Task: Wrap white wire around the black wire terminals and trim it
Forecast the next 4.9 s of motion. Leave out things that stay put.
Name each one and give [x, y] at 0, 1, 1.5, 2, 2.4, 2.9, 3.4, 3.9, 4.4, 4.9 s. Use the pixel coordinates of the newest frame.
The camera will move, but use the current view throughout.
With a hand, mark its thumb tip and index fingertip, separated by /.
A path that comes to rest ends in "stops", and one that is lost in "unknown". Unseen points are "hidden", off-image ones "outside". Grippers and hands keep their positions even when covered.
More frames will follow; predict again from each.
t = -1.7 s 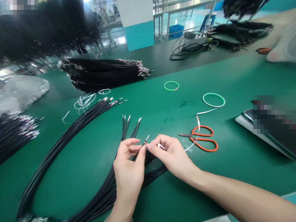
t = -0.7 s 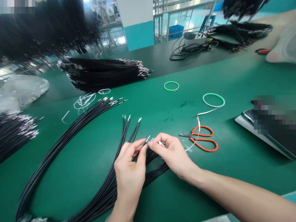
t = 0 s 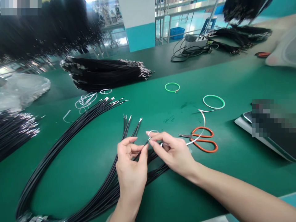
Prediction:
left hand: [145, 147]/[134, 138] [147, 147]/[147, 141] [146, 147]/[148, 141] [146, 148]/[149, 138] [146, 144]/[145, 141] [146, 140]/[147, 144] [143, 139]/[146, 140] [144, 142]/[146, 144] stops
right hand: [153, 144]/[151, 144] [152, 140]/[153, 145] [151, 141]/[154, 146] [151, 141]/[156, 147] [150, 142]/[152, 147] [148, 143]/[150, 148] [148, 143]/[148, 147] [149, 146]/[148, 151] [148, 145]/[147, 150] [149, 142]/[151, 149]

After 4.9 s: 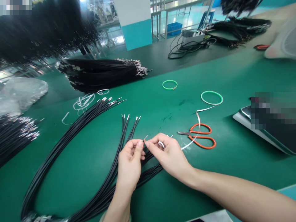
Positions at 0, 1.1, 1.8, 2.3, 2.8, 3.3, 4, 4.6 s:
left hand: [144, 140]/[144, 142] [142, 139]/[146, 148] [145, 144]/[145, 141] [144, 144]/[144, 142] [142, 146]/[138, 144] [143, 144]/[148, 140] [145, 148]/[146, 142] [146, 148]/[149, 139]
right hand: [147, 141]/[149, 148] [148, 141]/[146, 145] [148, 143]/[151, 149] [148, 141]/[151, 146] [150, 150]/[146, 148] [156, 134]/[157, 137] [150, 142]/[153, 148] [151, 141]/[154, 147]

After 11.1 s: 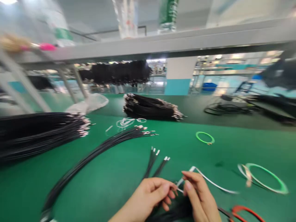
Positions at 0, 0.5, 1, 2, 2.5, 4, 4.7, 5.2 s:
flat white wire strip: [206, 179] [211, 181] [213, 182] [212, 180] [213, 181] [219, 181] stops
left hand: [175, 184]/[180, 189] [177, 188]/[177, 188] [173, 188]/[176, 187] [174, 192]/[180, 186] [176, 183]/[177, 186] [178, 184]/[174, 186] [177, 184]/[176, 188] [177, 184]/[176, 193]
right hand: [189, 183]/[184, 174] [180, 185]/[177, 183] [180, 192]/[182, 199] [183, 188]/[186, 200] [179, 188]/[181, 196] [181, 187]/[180, 193] [181, 187]/[180, 193] [180, 186]/[178, 189]

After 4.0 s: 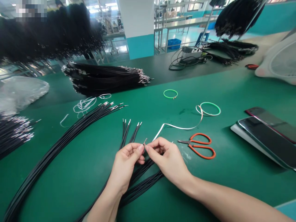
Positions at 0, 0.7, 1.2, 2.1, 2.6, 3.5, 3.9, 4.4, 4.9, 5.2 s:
left hand: [145, 144]/[144, 146] [144, 144]/[145, 148] [144, 145]/[144, 152] [142, 144]/[144, 152] [143, 145]/[144, 156] [144, 147]/[142, 146] [145, 146]/[141, 147] [145, 147]/[145, 147] [144, 147]/[145, 147] [144, 144]/[141, 145]
right hand: [146, 146]/[147, 150] [146, 145]/[148, 150] [146, 145]/[146, 148] [146, 146]/[144, 144] [145, 148]/[144, 149] [145, 146]/[144, 145] [145, 145]/[145, 147] [145, 146]/[147, 148] [146, 143]/[147, 148] [155, 134]/[151, 129]

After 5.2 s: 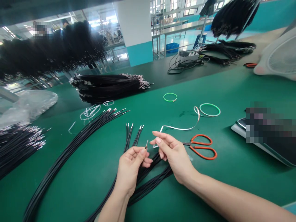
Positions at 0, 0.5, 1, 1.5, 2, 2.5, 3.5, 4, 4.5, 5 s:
black wire with metal terminal: [146, 148] [145, 155] [151, 155] [157, 171] [158, 166] stops
left hand: [147, 147]/[144, 148] [147, 148]/[146, 157] [154, 154]/[150, 154] [167, 176]/[168, 175] [157, 154]/[158, 152] [145, 147]/[147, 143] [144, 147]/[146, 143] [145, 148]/[149, 145] [141, 143]/[144, 140] [142, 144]/[145, 141]
right hand: [156, 137]/[153, 132] [149, 145]/[152, 130] [157, 135]/[160, 133] [173, 107]/[171, 108] [165, 113]/[165, 113] [147, 142]/[149, 145] [148, 146]/[147, 145] [148, 147]/[149, 150] [176, 99]/[175, 100] [175, 101]/[176, 101]

